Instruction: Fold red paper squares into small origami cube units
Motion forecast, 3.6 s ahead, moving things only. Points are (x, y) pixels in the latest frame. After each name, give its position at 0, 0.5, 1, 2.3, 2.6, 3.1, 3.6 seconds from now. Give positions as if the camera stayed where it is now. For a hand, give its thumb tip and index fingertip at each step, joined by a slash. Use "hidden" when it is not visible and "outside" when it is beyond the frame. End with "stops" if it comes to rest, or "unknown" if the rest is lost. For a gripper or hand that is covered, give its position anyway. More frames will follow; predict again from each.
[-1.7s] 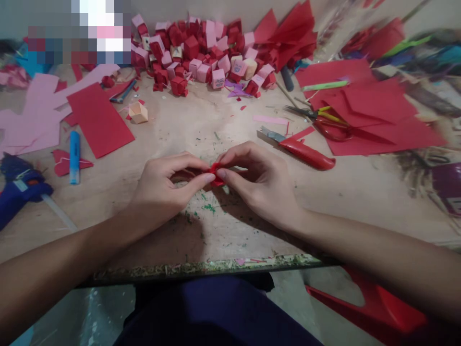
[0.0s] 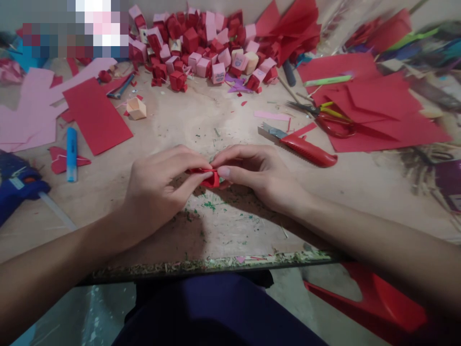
small folded red paper unit: (210, 178) (208, 180) (210, 182) (212, 183) (212, 175) (218, 172) (216, 173)
right hand: (212, 171)/(211, 169) (212, 181)/(211, 170) (211, 184)/(211, 172) (211, 179)/(207, 172) (214, 171)/(211, 165) (217, 165)/(218, 164) (219, 165)/(217, 166)

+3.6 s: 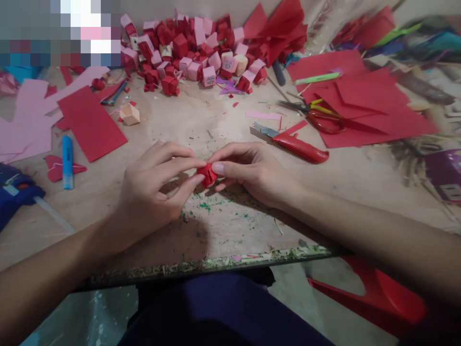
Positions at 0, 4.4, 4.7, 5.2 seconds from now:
small folded red paper unit: (207, 174) (206, 180) (202, 183) (201, 184)
left hand: (201, 170)/(208, 168) (187, 190)/(199, 187) (186, 190)/(195, 189) (194, 193)/(200, 190)
right hand: (209, 166)/(209, 167) (210, 186)/(202, 170) (205, 193)/(195, 175) (204, 194)/(196, 178)

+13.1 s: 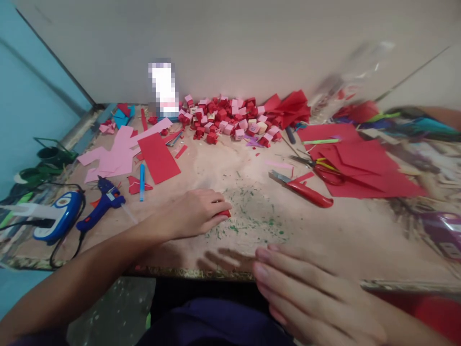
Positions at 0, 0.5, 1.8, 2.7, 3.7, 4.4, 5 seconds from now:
small folded red paper unit: (225, 212) (225, 210) (225, 173) stops
long pink paper strip: (120, 151) (120, 151) (120, 142) (54, 67) (209, 226) (206, 224) (206, 224)
red utility knife: (303, 190) (303, 190) (303, 190) (303, 190) (294, 193) (237, 202) (232, 205)
left hand: (227, 217)/(228, 213) (228, 214)/(226, 205) (125, 132)/(120, 130) (52, 57)/(46, 67) (208, 224)/(206, 189) (208, 227)/(206, 186) (206, 228)/(206, 185)
right hand: (265, 293)/(244, 281) (245, 204)/(235, 201) (238, 207)/(217, 196) (267, 233)/(249, 226) (292, 194)/(286, 187) (233, 204)/(221, 203) (232, 205)/(221, 206)

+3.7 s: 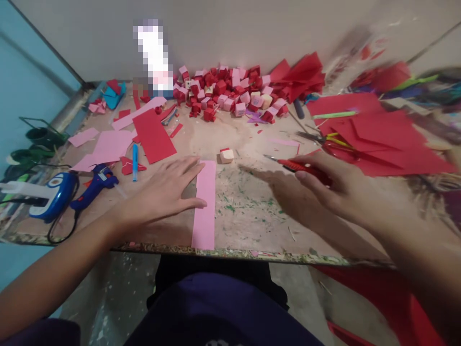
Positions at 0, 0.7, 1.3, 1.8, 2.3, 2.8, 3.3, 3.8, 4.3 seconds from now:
long pink paper strip: (205, 204) (199, 200) (200, 200) (200, 200) (201, 201) (202, 202) (203, 215) (204, 209) (208, 195)
red utility knife: (299, 168) (230, 177) (225, 180) (228, 178) (248, 177) (288, 167) (297, 172) stops
left hand: (205, 202)/(203, 167) (205, 206)/(205, 166) (204, 207)/(204, 165) (204, 208)/(204, 165) (204, 205)/(201, 164) (208, 200)/(207, 163) (211, 202)/(207, 160) (205, 204)/(201, 181) (210, 198)/(199, 155)
right hand: (297, 169)/(291, 162) (230, 180)/(218, 180) (228, 181)/(218, 183) (231, 178)/(219, 179) (253, 179)/(241, 181) (292, 171)/(281, 166) (298, 175)/(292, 169) (298, 174)/(288, 172) (341, 143)/(328, 144)

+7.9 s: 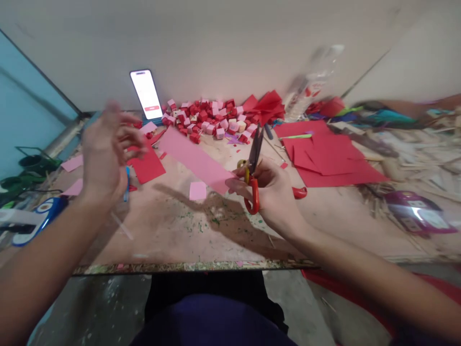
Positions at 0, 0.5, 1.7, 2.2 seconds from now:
long pink paper strip: (196, 160) (191, 166) (168, 130) (171, 129)
red and yellow scissors: (251, 174) (232, 183) (218, 199) (217, 199)
left hand: (140, 117)/(149, 138) (207, 171)/(200, 183) (193, 164)/(189, 176) (190, 165)/(190, 176)
right hand: (223, 184)/(242, 177) (207, 191)/(223, 184) (203, 207)/(208, 209) (203, 204)/(207, 209)

